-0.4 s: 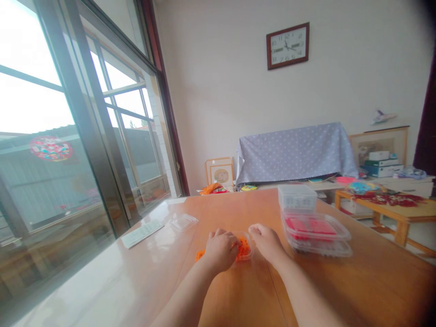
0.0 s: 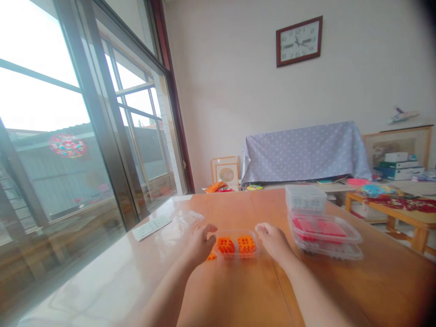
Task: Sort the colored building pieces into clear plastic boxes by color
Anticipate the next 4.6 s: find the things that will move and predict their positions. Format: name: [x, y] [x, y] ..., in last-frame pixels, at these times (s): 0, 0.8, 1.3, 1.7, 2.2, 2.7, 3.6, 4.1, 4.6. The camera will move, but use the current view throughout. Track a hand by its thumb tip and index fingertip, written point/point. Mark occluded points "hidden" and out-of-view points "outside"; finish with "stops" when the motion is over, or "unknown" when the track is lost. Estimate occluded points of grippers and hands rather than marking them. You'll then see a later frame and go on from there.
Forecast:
orange waffle building piece: [211, 256] [197, 244] [220, 239] [224, 242] stops
left hand: [212, 238]/[217, 232] [198, 251]/[199, 240] [218, 247]/[220, 235] [213, 242]/[217, 237] [213, 238]/[216, 240] [213, 237]/[216, 243] [218, 240]/[220, 252] [219, 240]/[221, 249] [194, 226]/[200, 232]
right hand: [258, 228]/[256, 233] [257, 231]/[256, 234] [257, 231]/[256, 234] [257, 230]/[256, 234] [253, 234]/[253, 236] [254, 232]/[253, 233] [241, 244]/[239, 250] [242, 242]/[241, 246] [257, 231]/[256, 230]

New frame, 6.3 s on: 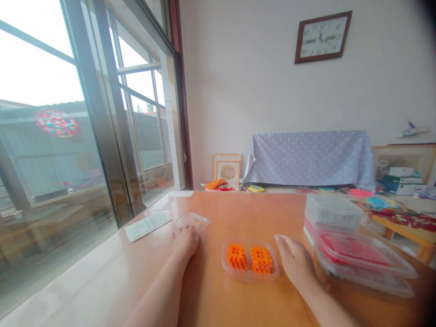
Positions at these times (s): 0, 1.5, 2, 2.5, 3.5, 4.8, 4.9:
clear plastic lid: [193, 223] [199, 234] [204, 221] [238, 221] [248, 249] [249, 254] [250, 254]
left hand: [195, 234]/[195, 231] [190, 225]/[182, 217] [187, 219]/[183, 214] [218, 220]/[211, 214] [226, 236]/[227, 231] [230, 242]/[225, 247] [230, 242]/[225, 247]
right hand: [279, 240]/[275, 239] [280, 239]/[274, 241] [283, 238]/[278, 236] [277, 242]/[273, 234] [276, 250]/[270, 249] [272, 250]/[268, 246] [272, 250]/[267, 246]

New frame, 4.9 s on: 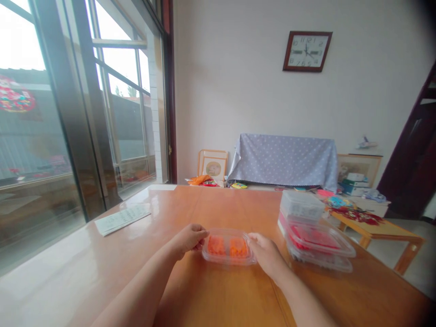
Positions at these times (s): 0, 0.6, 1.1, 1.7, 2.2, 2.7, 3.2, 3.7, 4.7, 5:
clear plastic box: [229, 251] [228, 250] [228, 250] [228, 250] [227, 248] [226, 248] [226, 248] [228, 253] [333, 246] [346, 240]
clear plastic lid: [229, 244] [228, 244] [228, 245] [227, 244] [227, 243] [226, 242] [226, 241] [228, 245] [328, 232] [341, 227]
orange waffle building piece: [239, 244] [238, 244] [238, 244] [238, 244] [238, 244] [237, 243] [238, 244] [239, 247] [344, 236] [358, 233]
orange waffle building piece: [217, 243] [216, 243] [217, 243] [216, 243] [216, 242] [216, 241] [215, 239] [217, 244] [307, 229] [320, 224]
left hand: [211, 234]/[206, 238] [211, 234]/[206, 237] [211, 234]/[206, 235] [211, 233]/[206, 236] [212, 231]/[210, 234] [213, 231]/[211, 233] [212, 230]/[200, 242] [211, 244]/[199, 253] [302, 233]/[287, 241] [317, 222]/[301, 231]
right hand: [249, 240]/[245, 237] [249, 240]/[246, 241] [249, 241]/[247, 241] [251, 241]/[247, 240] [249, 240]/[245, 238] [249, 239]/[244, 238] [247, 238]/[245, 239] [251, 250]/[256, 266] [381, 255]/[349, 245] [395, 247]/[366, 237]

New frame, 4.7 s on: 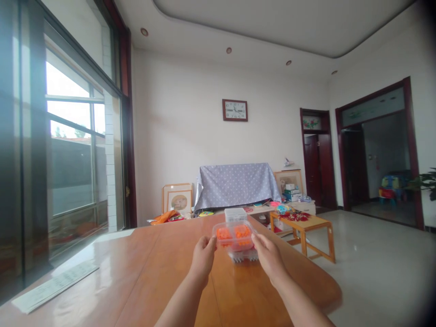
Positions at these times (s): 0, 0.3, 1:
clear plastic box: [234, 239] [244, 234] [243, 240]
clear plastic lid: [234, 232] [243, 227] [243, 233]
orange waffle building piece: [243, 232] [252, 227] [251, 235]
orange waffle building piece: [224, 233] [234, 229] [235, 236]
left hand: [217, 236]/[214, 246] [229, 227]/[225, 237] [230, 230]/[230, 237]
right hand: [254, 236]/[249, 237] [264, 230]/[259, 229] [260, 231]/[256, 232]

